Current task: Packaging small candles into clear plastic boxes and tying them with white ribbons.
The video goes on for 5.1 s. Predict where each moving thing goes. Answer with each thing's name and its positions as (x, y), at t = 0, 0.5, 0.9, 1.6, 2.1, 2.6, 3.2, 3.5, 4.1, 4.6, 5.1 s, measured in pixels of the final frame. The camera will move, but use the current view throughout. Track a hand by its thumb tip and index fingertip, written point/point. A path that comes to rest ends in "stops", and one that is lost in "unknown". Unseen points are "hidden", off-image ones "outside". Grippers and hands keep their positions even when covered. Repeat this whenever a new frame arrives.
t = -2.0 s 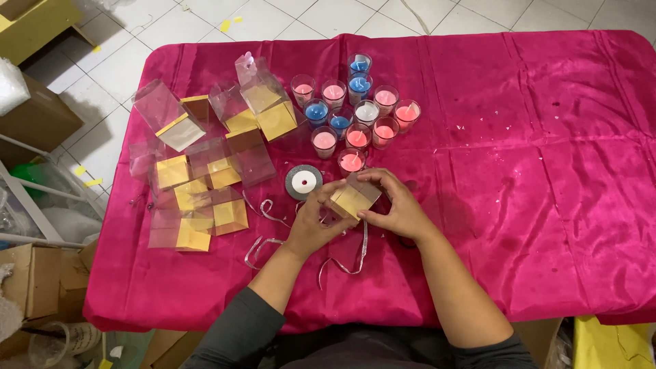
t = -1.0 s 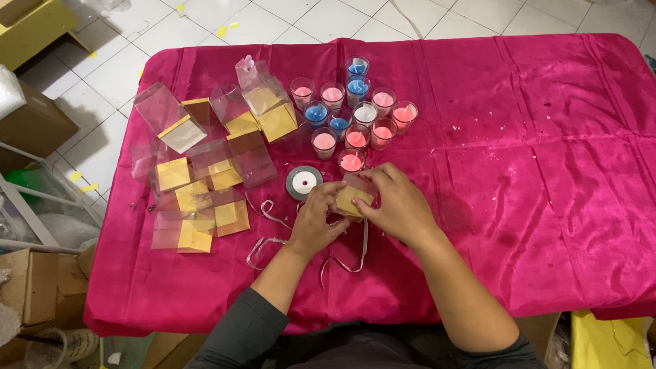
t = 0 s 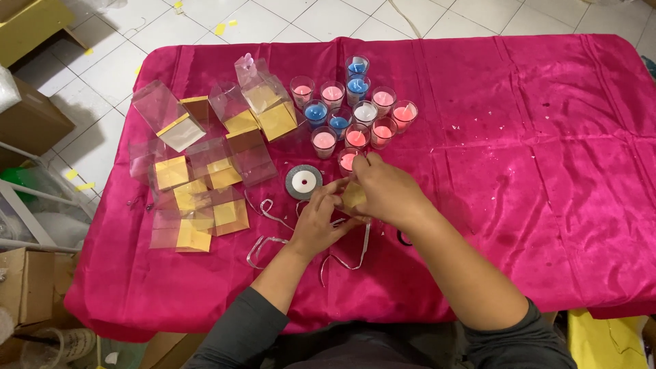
pink candle in glass: (348, 161) (348, 161) (348, 161) (348, 161) (348, 161) (348, 161) (348, 161) (348, 161) (348, 161) (350, 161) (367, 146)
left hand: (363, 216)/(341, 207) (361, 222)/(346, 194) (362, 229)/(356, 195) (359, 224)/(358, 212) (358, 226)/(352, 220) (357, 222)/(349, 209) (357, 222)/(327, 196) stops
right hand: (360, 214)/(361, 179) (360, 184)/(354, 172) (365, 173)/(362, 165) (358, 200)/(358, 177) (352, 209)/(356, 176) (366, 199)/(350, 172) (375, 195)/(361, 176) (381, 198)/(355, 195) (373, 192)/(366, 187) (359, 178)/(357, 162) (378, 158)/(385, 152)

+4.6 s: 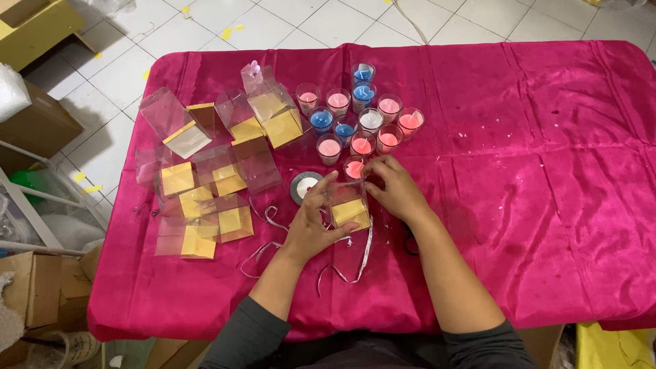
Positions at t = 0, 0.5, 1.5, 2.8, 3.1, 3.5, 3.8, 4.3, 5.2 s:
pink candle in glass: (356, 169) (374, 155) (359, 185) (369, 178) (358, 196) (355, 206) stops
left hand: (358, 225)/(331, 205) (360, 226)/(333, 210) (366, 228)/(339, 209) (363, 227)/(341, 213) (364, 226)/(337, 205) (363, 226)/(341, 199) (363, 225)/(346, 198) (364, 228)/(344, 198) (363, 224)/(352, 185)
right hand: (365, 186)/(363, 169) (385, 168)/(392, 161) (361, 198)/(373, 188) (363, 194)/(376, 188) (363, 204)/(370, 194) (355, 209)/(363, 208) (350, 203)/(356, 201) (364, 209)/(360, 200) (363, 223)/(361, 213)

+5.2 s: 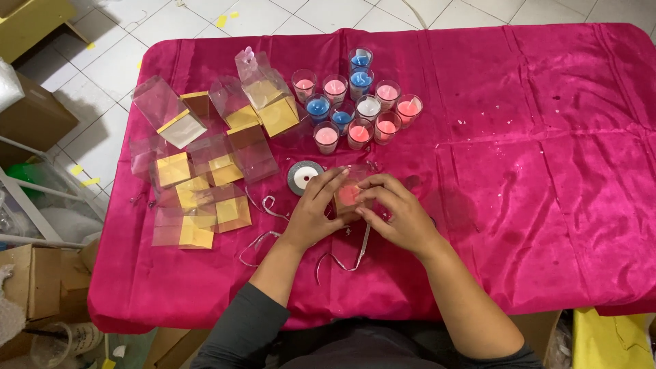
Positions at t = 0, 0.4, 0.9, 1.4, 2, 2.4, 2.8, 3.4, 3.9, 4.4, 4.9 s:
cut length of white ribbon: (352, 269) (352, 269) (352, 269) (352, 269) (352, 269) (352, 269) (355, 255) (402, 182) (420, 206) (376, 185) (376, 183)
left hand: (359, 211)/(348, 172) (353, 210)/(349, 187) (346, 195)/(346, 189) (346, 197)/(343, 190) (346, 196)/(343, 190) (345, 197)/(342, 190) (346, 196)/(342, 190) (346, 195)/(341, 192) (346, 195)/(341, 190) (353, 201)/(347, 200) (351, 197)/(352, 183)
right hand: (359, 210)/(357, 200) (355, 196)/(355, 189) (353, 194)/(360, 185) (354, 191)/(360, 182) (374, 195)/(379, 186) (374, 245)/(366, 237) (372, 244)/(372, 240) (420, 196)/(410, 186) (390, 190)/(387, 185) (375, 187)/(363, 187) (379, 192)/(381, 195)

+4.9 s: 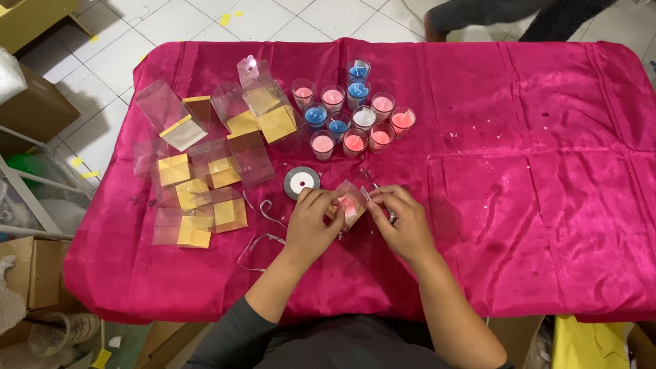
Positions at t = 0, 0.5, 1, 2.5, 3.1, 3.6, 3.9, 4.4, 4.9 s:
cut length of white ribbon: (366, 195) (360, 202) (358, 205) (354, 204) (352, 202) (347, 201) (344, 199) stops
right hand: (369, 204)/(371, 207) (369, 209)/(367, 203) (362, 208)/(364, 206) (355, 206)/(358, 202) (351, 205)/(359, 198) (347, 208)/(356, 194) (349, 201)/(351, 194) stops

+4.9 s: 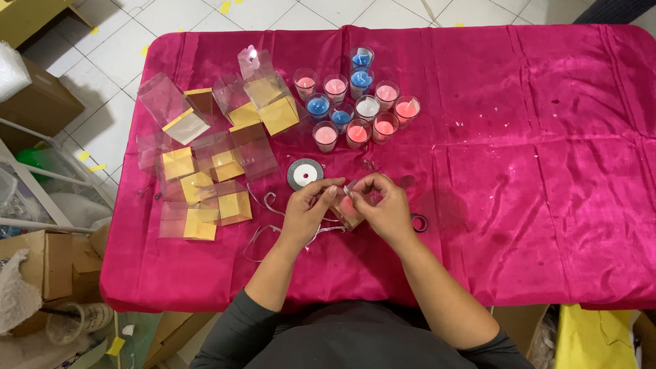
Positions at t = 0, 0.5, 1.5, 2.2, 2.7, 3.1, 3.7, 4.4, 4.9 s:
clear plastic box with gold base: (350, 206) (353, 204) (351, 203) (351, 203) (350, 202) (357, 204) (359, 205) (363, 212) (363, 212)
pink candle in glass: (347, 206) (350, 206) (351, 203) (351, 203) (350, 201) (357, 204) (359, 205) (362, 213) (362, 213)
cut length of white ribbon: (345, 191) (352, 195) (346, 186) (348, 189) (349, 181) (349, 176) (360, 184) (363, 184) (369, 188)
left hand: (339, 189)/(345, 181) (345, 189)/(348, 177) (323, 175)/(325, 172) (326, 175)/(330, 174) (347, 175)/(355, 174) (337, 156)/(342, 153) (352, 200)/(355, 174) (353, 203)/(352, 197) (361, 197)/(365, 189)
right hand: (351, 198)/(354, 190) (363, 209)/(381, 186) (373, 193)/(375, 197) (372, 201)/(367, 194) (357, 197)/(350, 174) (363, 197)/(363, 193) (365, 188)/(362, 183) (362, 181)/(360, 175) (370, 196)/(363, 174)

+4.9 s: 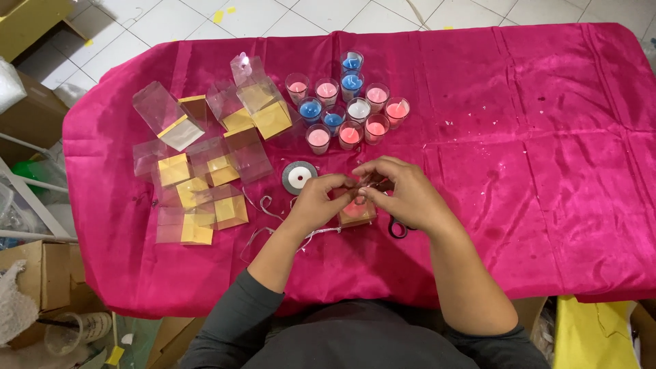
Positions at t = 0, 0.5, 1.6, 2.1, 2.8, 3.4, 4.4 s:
left hand: (354, 195)/(358, 188) (352, 187)/(352, 185) (362, 193)/(362, 186) (359, 204)/(359, 192) (355, 212)/(356, 192) (355, 214)/(356, 196) (356, 194)/(351, 174)
right hand: (362, 194)/(355, 173) (361, 205)/(355, 181) (365, 194)/(367, 171) (361, 184)/(362, 181) (360, 179)/(362, 180) (360, 183)/(363, 183) (360, 194)/(359, 191)

